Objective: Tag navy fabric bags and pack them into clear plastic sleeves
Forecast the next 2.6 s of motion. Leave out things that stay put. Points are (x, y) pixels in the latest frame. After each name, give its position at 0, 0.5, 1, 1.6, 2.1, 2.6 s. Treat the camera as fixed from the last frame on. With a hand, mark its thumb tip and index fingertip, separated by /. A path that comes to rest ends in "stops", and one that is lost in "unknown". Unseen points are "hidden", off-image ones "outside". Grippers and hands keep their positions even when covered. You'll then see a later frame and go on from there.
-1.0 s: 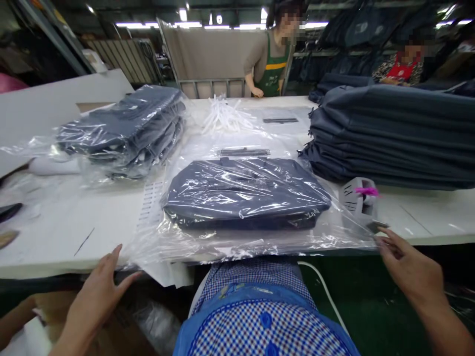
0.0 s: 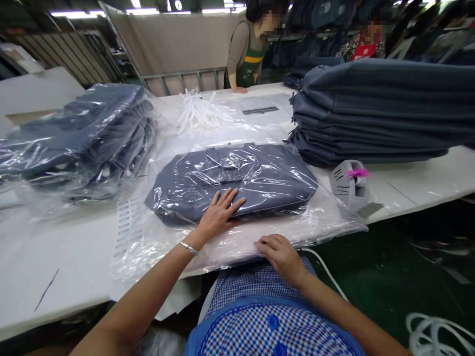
clear plastic sleeve: (234, 203) (234, 201) (240, 200) (257, 200) (210, 210) (210, 210)
left hand: (239, 220)/(245, 198) (241, 211)/(246, 193) (228, 229)/(228, 219) (222, 246)/(227, 243) outside outside
right hand: (264, 254)/(255, 245) (270, 258)/(261, 254) (274, 218)/(263, 209) (263, 229)/(257, 226) unknown

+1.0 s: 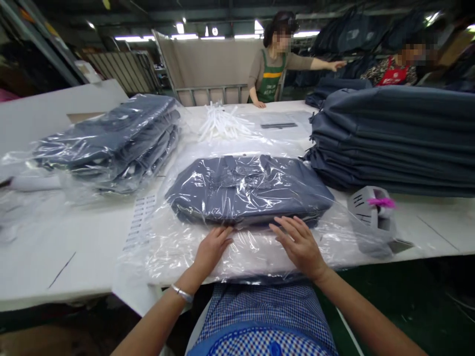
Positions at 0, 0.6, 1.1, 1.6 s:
clear plastic sleeve: (249, 213) (265, 217) (218, 219) (218, 219)
left hand: (232, 241)/(234, 231) (225, 258)/(230, 255) outside outside
right hand: (282, 237)/(271, 227) (269, 248)/(263, 244) unknown

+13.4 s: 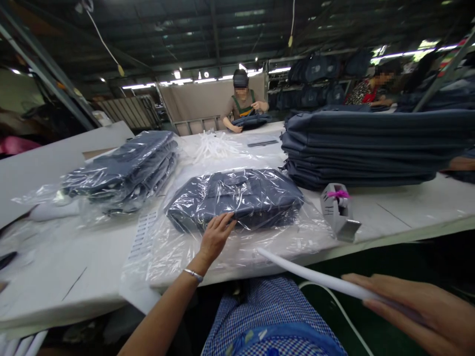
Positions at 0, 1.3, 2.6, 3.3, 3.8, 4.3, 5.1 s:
navy fabric bag: (234, 200) (239, 198) (249, 200) (252, 199) (237, 198) (237, 198) (233, 197)
clear plastic sleeve: (236, 220) (241, 222) (249, 221) (248, 216) (237, 217) (235, 218) (232, 218)
white foam strip: (338, 284) (252, 234) (266, 245) (255, 229) (251, 220) (249, 220) (247, 220)
left hand: (227, 229)/(237, 221) (231, 203)/(232, 206) (227, 216)/(239, 204) (228, 215)/(235, 205) (222, 210)/(233, 203) stops
right hand: (365, 301)/(347, 277) (226, 233)/(223, 228) (234, 241)/(227, 235) (228, 223)/(221, 223) (227, 224)/(219, 216) unknown

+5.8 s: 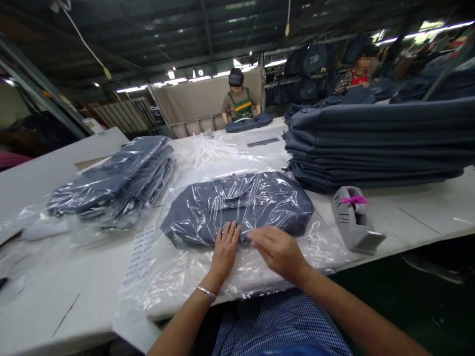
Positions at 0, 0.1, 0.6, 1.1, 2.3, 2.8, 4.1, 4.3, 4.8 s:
clear plastic sleeve: (237, 230) (238, 232) (246, 228) (245, 230) (243, 226) (239, 211) (229, 214) stops
left hand: (231, 242)/(241, 227) (230, 244)/(241, 228) (210, 227)/(211, 211) (206, 243)/(217, 231) (236, 294)/(227, 271) (218, 243)/(218, 250) (221, 224)/(214, 236) stops
right hand: (254, 248)/(246, 239) (258, 225)/(255, 211) (278, 226)/(272, 210) (283, 227)/(269, 218) (295, 255)/(288, 253) (276, 214)/(281, 216) (320, 235)/(309, 209) (336, 225)/(324, 218) (321, 194)/(324, 198)

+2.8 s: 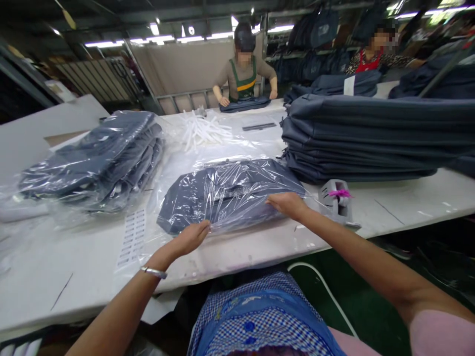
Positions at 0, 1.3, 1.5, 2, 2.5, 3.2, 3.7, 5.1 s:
navy fabric bag: (232, 195) (222, 196) (222, 196) (222, 197) (221, 198) (221, 197) (222, 196) (248, 197)
clear plastic sleeve: (232, 198) (221, 200) (221, 199) (221, 199) (220, 199) (220, 200) (222, 199) (248, 197)
left hand: (210, 228)/(211, 234) (213, 210)/(206, 221) (213, 212)/(206, 221) (212, 210)/(205, 221) (212, 211)/(206, 221) (211, 210)/(206, 221) (213, 210)/(207, 221) (165, 239)/(165, 222)
right hand: (267, 203)/(271, 204) (306, 223)/(299, 199) (320, 215)/(311, 208) (311, 186)/(314, 190) (315, 187)/(312, 194) (303, 182)/(300, 188) (294, 180)/(297, 168) (274, 200)/(276, 188)

